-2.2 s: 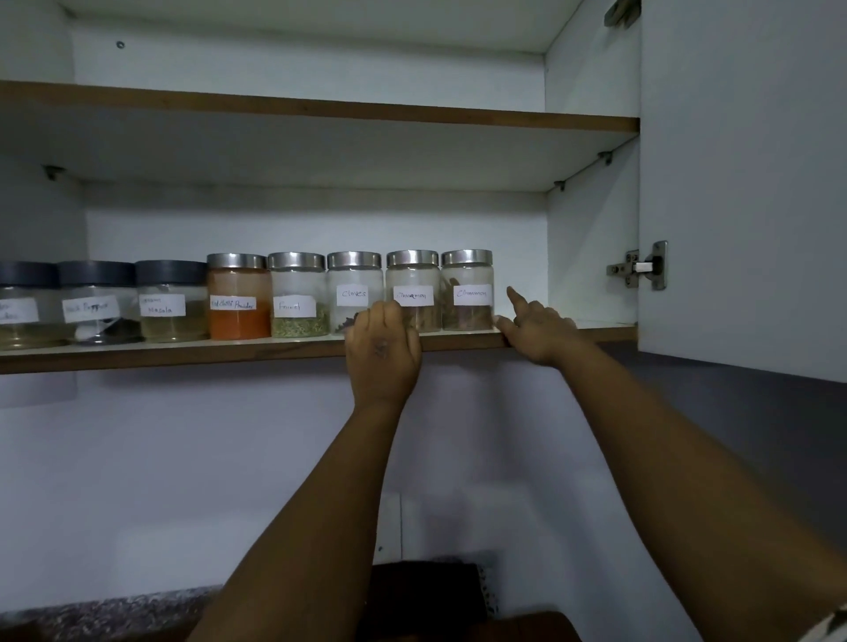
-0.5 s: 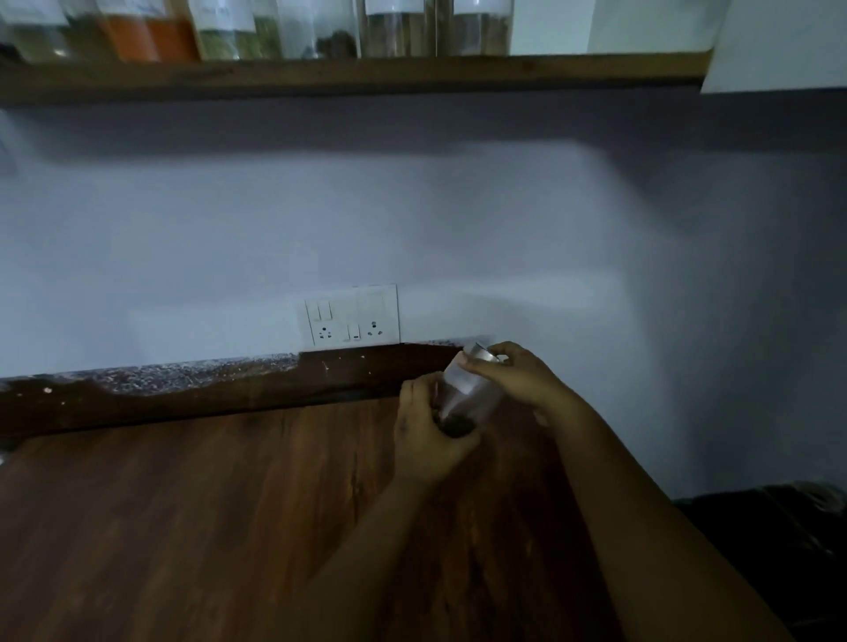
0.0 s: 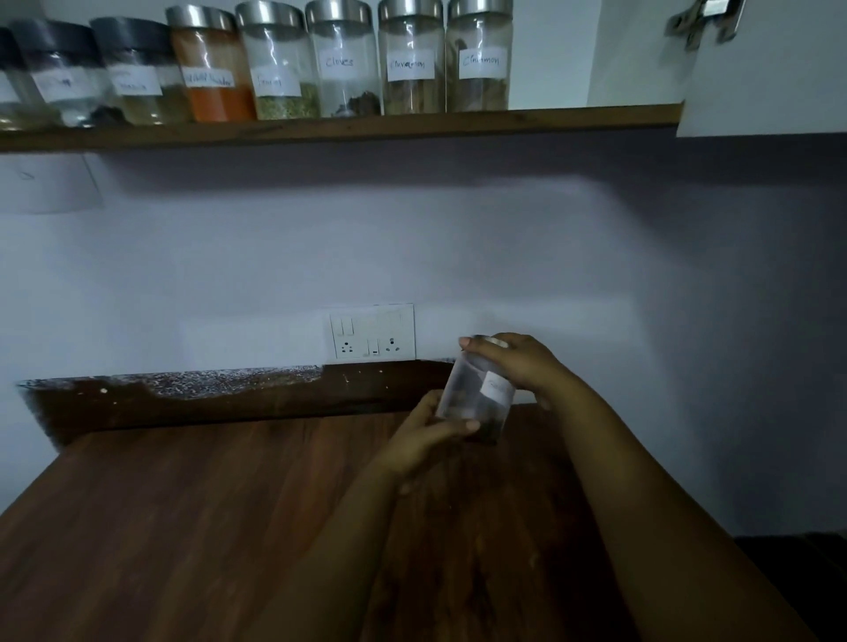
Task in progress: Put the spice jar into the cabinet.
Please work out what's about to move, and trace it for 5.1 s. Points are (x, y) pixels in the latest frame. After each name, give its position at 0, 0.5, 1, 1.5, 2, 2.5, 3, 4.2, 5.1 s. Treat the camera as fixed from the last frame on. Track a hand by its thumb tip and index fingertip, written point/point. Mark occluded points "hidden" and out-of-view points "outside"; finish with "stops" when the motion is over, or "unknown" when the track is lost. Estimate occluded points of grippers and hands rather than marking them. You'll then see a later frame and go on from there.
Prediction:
steel-lidded black pepper jar: (478, 393) (507, 400) (535, 392) (541, 289) (603, 12) (558, 45) (546, 54) (547, 56) (553, 51)
left hand: (480, 430)/(466, 396) (505, 421)/(481, 377) (536, 423)/(502, 365) (520, 316)/(495, 289) (581, 85)/(534, 40) (475, 113)/(444, 122) (486, 126)/(438, 125) (491, 143)/(442, 123) (455, 166)/(448, 104)
right hand: (460, 340)/(471, 353) (495, 344)/(486, 354) (536, 320)/(507, 339) (532, 337)/(532, 279) (582, 90)/outside (554, 95)/(574, 40) (548, 98)/(560, 55) (532, 107)/(572, 71) (559, 131)/(597, 100)

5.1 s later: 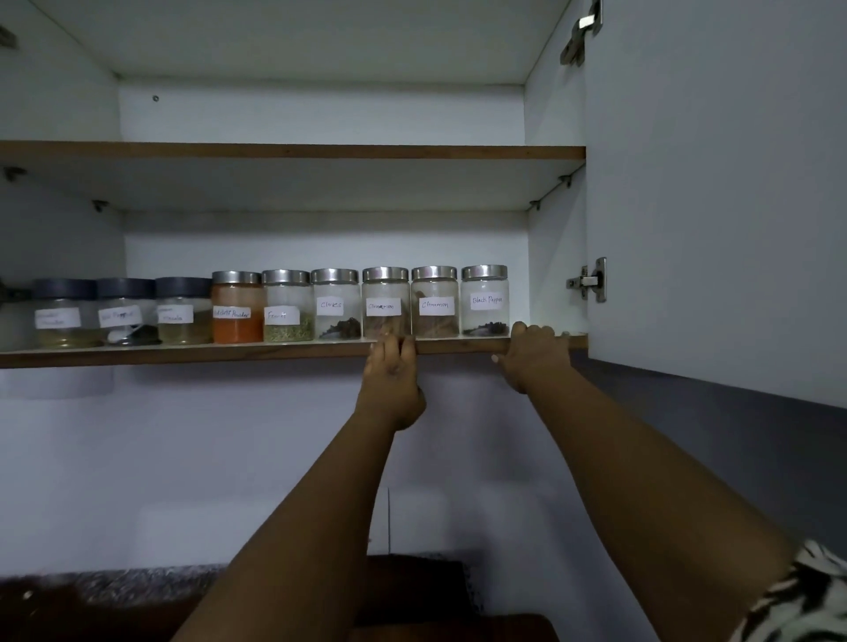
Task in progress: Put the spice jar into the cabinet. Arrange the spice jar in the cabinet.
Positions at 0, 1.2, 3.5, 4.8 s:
grey-lidded coriander powder jar: (66, 312) (55, 313) hidden (124, 311)
grey-lidded pepper jar with spoon: (127, 311) (127, 311) hidden (171, 301)
left hand: (413, 380)/(409, 335) (44, 302)/(34, 283) unknown
right hand: (495, 354)/(522, 332) (112, 279)/(118, 264) unknown

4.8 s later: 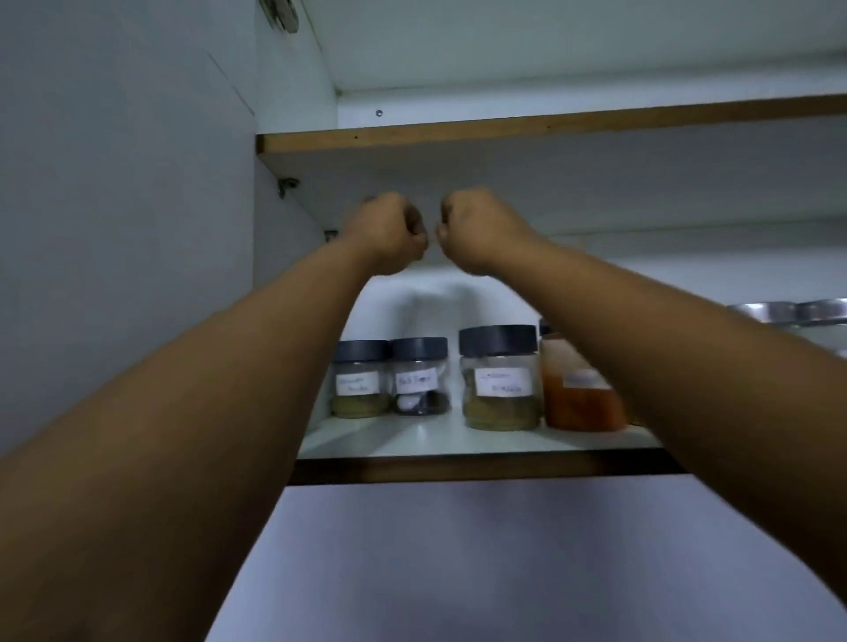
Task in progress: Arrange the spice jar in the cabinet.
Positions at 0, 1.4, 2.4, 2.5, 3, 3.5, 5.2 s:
red chilli powder jar: (580, 384) (539, 372) (527, 357) stops
green fennel jar: (765, 315) (765, 315) (765, 315) (765, 315) (765, 315) (693, 369) (623, 367)
cloves jar: (823, 324) (823, 324) (823, 324) (823, 324) (823, 324) (762, 366) (647, 366)
left hand: (426, 236)/(428, 245) (494, 352)/(486, 335) (571, 256)/(549, 277) (591, 251)/(582, 260) (741, 281)/(707, 264) (683, 314)/(669, 302) (602, 329)/(598, 315)
right hand: (451, 223)/(446, 226) (527, 332)/(528, 318) (635, 250)/(646, 213) (689, 216)/(698, 204) (801, 267)/(779, 262) (760, 300)/(715, 303) (666, 325)/(667, 333)

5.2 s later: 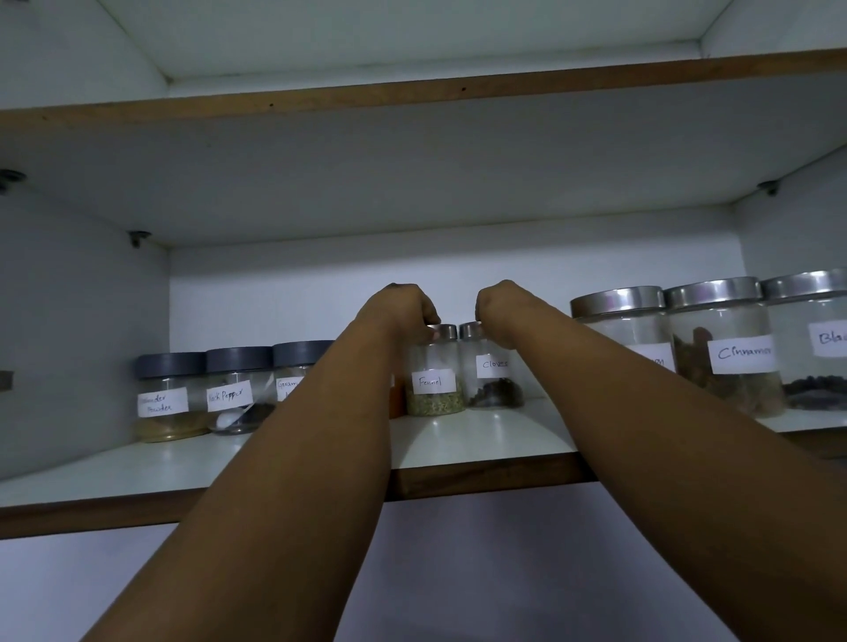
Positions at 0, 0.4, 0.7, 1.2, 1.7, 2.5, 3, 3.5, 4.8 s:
steel-lidded black pepper jar: (813, 342) (813, 342) (813, 342) (813, 342) (813, 342) (813, 342) (813, 342) (813, 342) (735, 344)
cinnamon jar: (626, 328) (626, 328) (626, 328) (626, 328) (651, 357) (562, 360) stops
cinnamon stick jar: (727, 348) (727, 348) (727, 348) (727, 348) (721, 351) (620, 356) (619, 356) (620, 357) (621, 349)
left hand: (432, 329)/(434, 315) (416, 249)/(424, 252) (475, 219)/(473, 229) (661, 250)/(645, 239) (661, 303)/(640, 286) (565, 320)/(564, 306) (566, 322)/(562, 307) (577, 314)/(561, 289) (836, 397)/(797, 433)
right hand: (496, 323)/(495, 332) (482, 293)/(460, 250) (541, 207)/(524, 203) (733, 251)/(703, 231) (717, 291)/(682, 286) (621, 317)/(604, 310) (608, 321)/(595, 298) (599, 315)/(594, 269) (744, 302)/(730, 289)

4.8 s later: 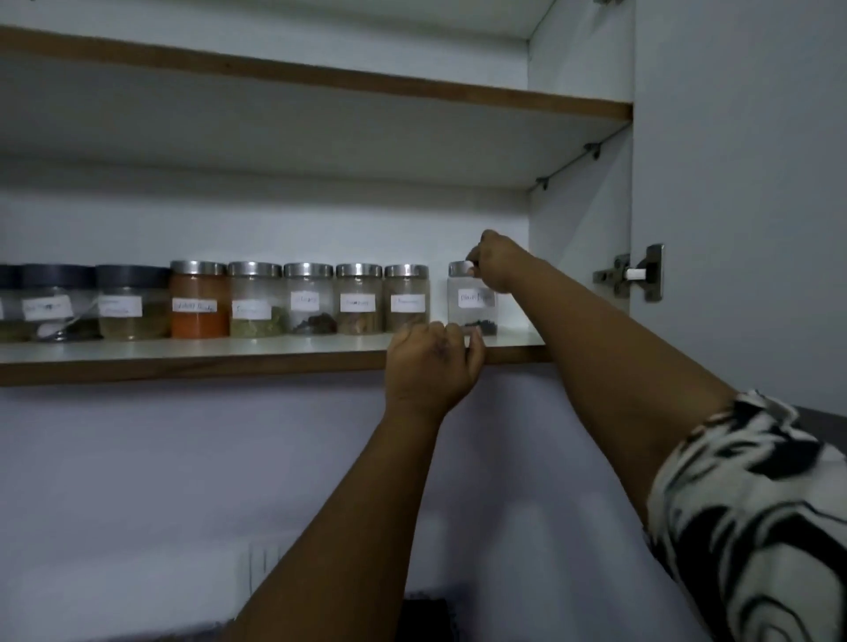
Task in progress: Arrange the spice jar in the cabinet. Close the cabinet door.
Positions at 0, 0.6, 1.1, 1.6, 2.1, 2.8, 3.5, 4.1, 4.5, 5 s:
steel-lidded black pepper jar: (471, 298) (452, 298) (451, 295) (454, 292) (454, 292) (454, 292) hidden hidden hidden hidden
right-hinged wooden cabinet door: (744, 199) (744, 199) (744, 199) (744, 199) (744, 199) outside outside (448, 104) (437, 130) (432, 26)
left hand: (467, 331)/(448, 353) (464, 325)/(445, 347) (463, 328)/(445, 348) (460, 335)/(444, 359) (512, 318)/(442, 249) unknown
right hand: (474, 268)/(477, 258) (453, 267)/(453, 259) (452, 271)/(453, 249) (472, 255)/(483, 248) (637, 275)/(670, 192) unknown

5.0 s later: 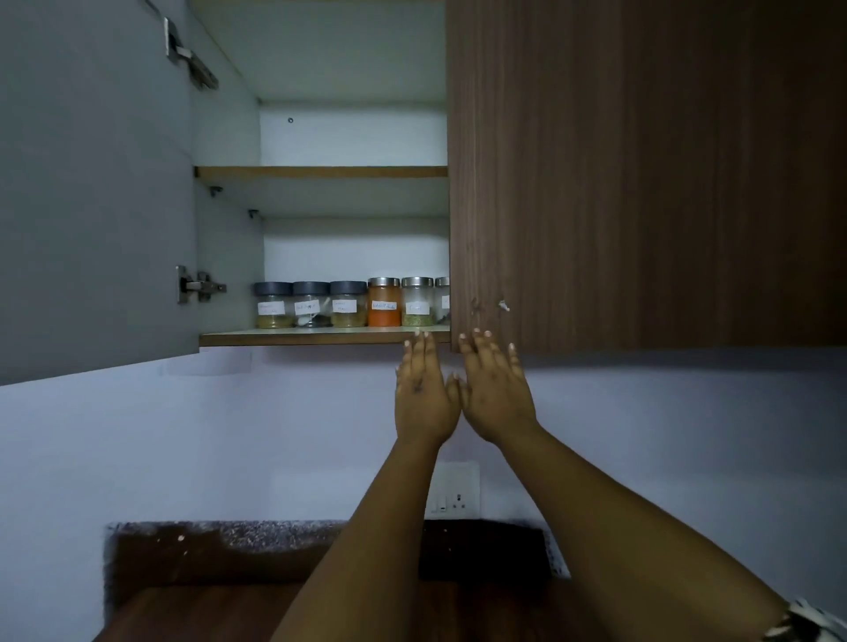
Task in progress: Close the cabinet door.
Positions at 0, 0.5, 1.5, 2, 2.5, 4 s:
left-hinged wooden cabinet door: (95, 185) (95, 185) (150, 94) (298, 145) (310, 171) (296, 191)
left hand: (450, 372)/(424, 336) (310, 461)/(248, 388) outside (316, 403)/(306, 341) (421, 365)/(415, 329) (430, 338)/(419, 305)
right hand: (458, 372)/(467, 332) (347, 447)/(374, 367) outside/(41, 247) (313, 303)/(347, 288) (434, 332)/(449, 295) (464, 336)/(476, 300)

